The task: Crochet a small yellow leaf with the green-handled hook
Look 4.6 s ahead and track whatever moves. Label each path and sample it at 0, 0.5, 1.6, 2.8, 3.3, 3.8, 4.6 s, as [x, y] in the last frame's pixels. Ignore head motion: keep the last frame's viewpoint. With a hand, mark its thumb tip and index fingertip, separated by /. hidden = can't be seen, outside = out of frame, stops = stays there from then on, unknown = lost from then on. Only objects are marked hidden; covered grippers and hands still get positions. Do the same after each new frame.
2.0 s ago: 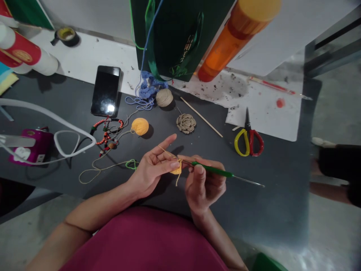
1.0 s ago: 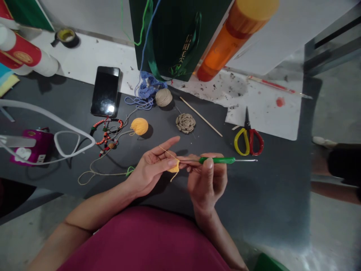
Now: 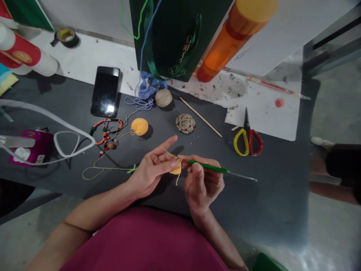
green-handled crochet hook: [209, 167] [217, 159] [198, 172] [201, 168] [210, 157] [218, 157] [221, 160]
small yellow crochet leaf: [176, 168] [172, 165] [180, 165] [182, 164] [185, 168] [183, 168] [180, 166]
left hand: [181, 162]/[178, 138] [178, 159]/[179, 140] [184, 169]/[168, 127] [184, 171]/[175, 131] [183, 169]/[181, 138] [182, 165]/[179, 136] [180, 161]/[176, 134]
right hand: [194, 162]/[191, 161] [209, 156]/[200, 158] [184, 164]/[185, 162] [189, 163]/[192, 162] [201, 158]/[197, 158] [208, 158]/[202, 159] [209, 160]/[203, 160]

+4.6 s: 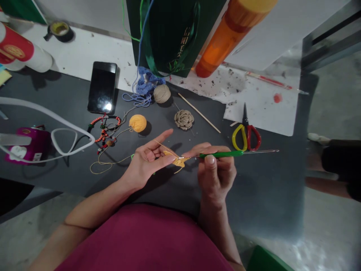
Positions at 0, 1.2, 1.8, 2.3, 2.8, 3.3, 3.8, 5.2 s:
green-handled crochet hook: [220, 154] [221, 159] [223, 162] [222, 163] [220, 163] [212, 157] hidden [189, 180]
small yellow crochet leaf: [179, 162] [178, 160] [178, 160] [178, 160] [177, 159] [173, 159] [168, 156] [168, 157]
left hand: [179, 157]/[174, 130] [177, 155]/[172, 130] [178, 157]/[174, 131] [178, 157]/[172, 130] [178, 156]/[170, 126] [170, 156]/[171, 132] [174, 156]/[164, 122] [178, 156]/[164, 121]
right hand: [208, 155]/[202, 155] [205, 159]/[200, 156] [206, 161]/[201, 157] [206, 161]/[200, 158] [201, 162]/[196, 158] [197, 155]/[193, 154] unknown

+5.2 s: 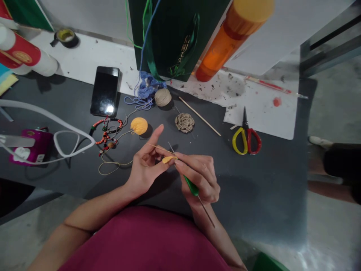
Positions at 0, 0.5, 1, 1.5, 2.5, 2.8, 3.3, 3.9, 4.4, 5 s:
green-handled crochet hook: [190, 183] [218, 170] [205, 164] [194, 177] [217, 158] [215, 155] [205, 162] [204, 157] [202, 154] [198, 175]
small yellow crochet leaf: [169, 160] [174, 159] [175, 161] [175, 161] [178, 164] [179, 165] [181, 167] [179, 165] stops
left hand: [179, 159]/[165, 124] [177, 158]/[168, 128] [178, 162]/[173, 131] [178, 159]/[175, 134] [180, 162]/[178, 134] [180, 164]/[179, 136] [181, 167]/[180, 137] [180, 167]/[160, 122] [181, 166]/[165, 125] [181, 166]/[149, 121]
right hand: [180, 165]/[174, 165] [204, 166]/[198, 162] [192, 162]/[189, 161] [180, 163]/[177, 163] [209, 157]/[200, 159] [207, 154]/[199, 156] [195, 160]/[194, 159] [194, 157]/[193, 155] [197, 154]/[193, 154] [186, 164]/[188, 163]

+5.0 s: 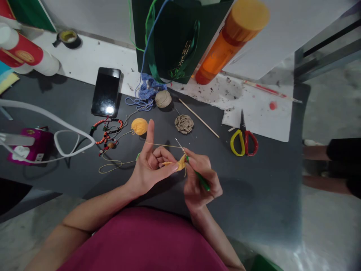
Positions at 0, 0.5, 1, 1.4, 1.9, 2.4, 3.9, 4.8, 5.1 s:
green-handled crochet hook: [198, 175] [203, 157] [215, 156] [218, 159] [220, 169] [211, 173] [220, 167] [202, 172] [213, 166]
left hand: [181, 166]/[150, 121] [183, 169]/[166, 130] [180, 167]/[160, 121] [179, 165]/[160, 120] [179, 161]/[161, 121] [172, 161]/[173, 136] [179, 163]/[163, 128] [179, 164]/[170, 129] [180, 167]/[170, 129]
right hand: [185, 164]/[188, 163] [196, 157]/[194, 157] [207, 158]/[200, 159] [206, 161]/[202, 160] [201, 167]/[198, 163] [187, 166]/[187, 161] [210, 166]/[202, 164] [187, 167]/[187, 165] [201, 164]/[197, 163]

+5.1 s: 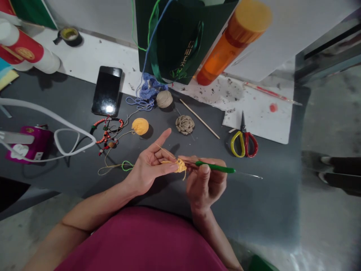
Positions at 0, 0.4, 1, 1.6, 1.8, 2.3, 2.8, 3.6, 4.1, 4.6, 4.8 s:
green-handled crochet hook: [214, 167] [217, 163] [207, 166] [214, 169] [219, 168] [216, 161] [196, 175] [218, 165] [207, 165] [203, 172] [213, 169]
left hand: [181, 168]/[171, 129] [181, 167]/[176, 132] [180, 167]/[178, 135] [181, 164]/[174, 133] [181, 164]/[175, 133] [179, 164]/[180, 140] [180, 164]/[174, 135] [179, 162]/[176, 137] [181, 166]/[178, 139] [182, 164]/[176, 137] [181, 164]/[176, 137]
right hand: [202, 165]/[197, 164] [210, 162]/[201, 164] [195, 165]/[190, 164] [200, 166]/[197, 164] [209, 165]/[200, 164] [210, 161]/[201, 161] [182, 168]/[181, 165] [211, 163]/[201, 162] [196, 165]/[191, 163] [190, 166]/[186, 165] [201, 166]/[195, 164]

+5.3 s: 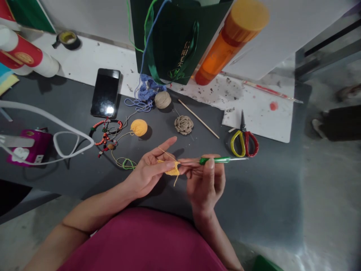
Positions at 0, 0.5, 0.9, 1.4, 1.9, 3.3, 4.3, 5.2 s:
green-handled crochet hook: [214, 160] [200, 164] [201, 164] [201, 166] [198, 169] [206, 158] [222, 163] [224, 173]
small yellow crochet leaf: [173, 169] [177, 164] [181, 168] [180, 170] [176, 171] [182, 169] [180, 169] [178, 167]
left hand: [178, 163]/[178, 140] [180, 167]/[171, 133] [180, 164]/[177, 139] [180, 168]/[173, 134] [180, 165]/[178, 141] [181, 173]/[180, 142] [179, 169]/[177, 139] [178, 164]/[174, 138]
right hand: [208, 160]/[199, 161] [190, 162]/[184, 160] [190, 161]/[188, 160] [187, 165]/[186, 163] [183, 166]/[181, 164] [195, 158]/[194, 159] [211, 164]/[204, 163] [206, 172]/[203, 167]

